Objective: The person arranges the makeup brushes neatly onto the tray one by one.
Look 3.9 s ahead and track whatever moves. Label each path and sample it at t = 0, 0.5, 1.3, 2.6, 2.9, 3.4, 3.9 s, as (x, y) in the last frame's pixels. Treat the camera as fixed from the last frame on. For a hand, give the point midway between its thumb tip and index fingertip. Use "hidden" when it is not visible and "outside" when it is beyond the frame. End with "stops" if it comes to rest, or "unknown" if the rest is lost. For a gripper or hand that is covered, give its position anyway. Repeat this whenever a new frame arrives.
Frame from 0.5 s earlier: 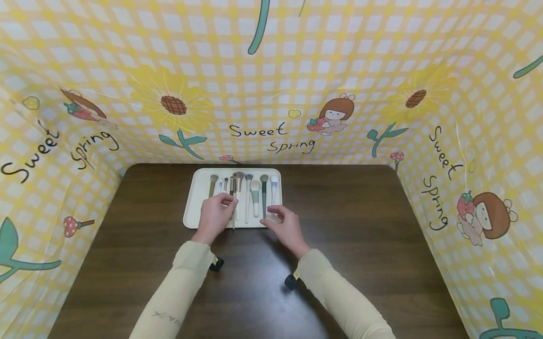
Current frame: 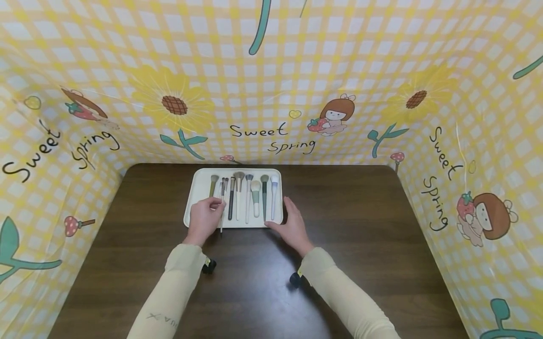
thin pale-handled makeup brush: (222, 208) (214, 210) (204, 198) (200, 195) stops
left hand: (216, 202) (208, 204) (195, 197) (191, 194) (191, 191) (195, 202) (197, 210)

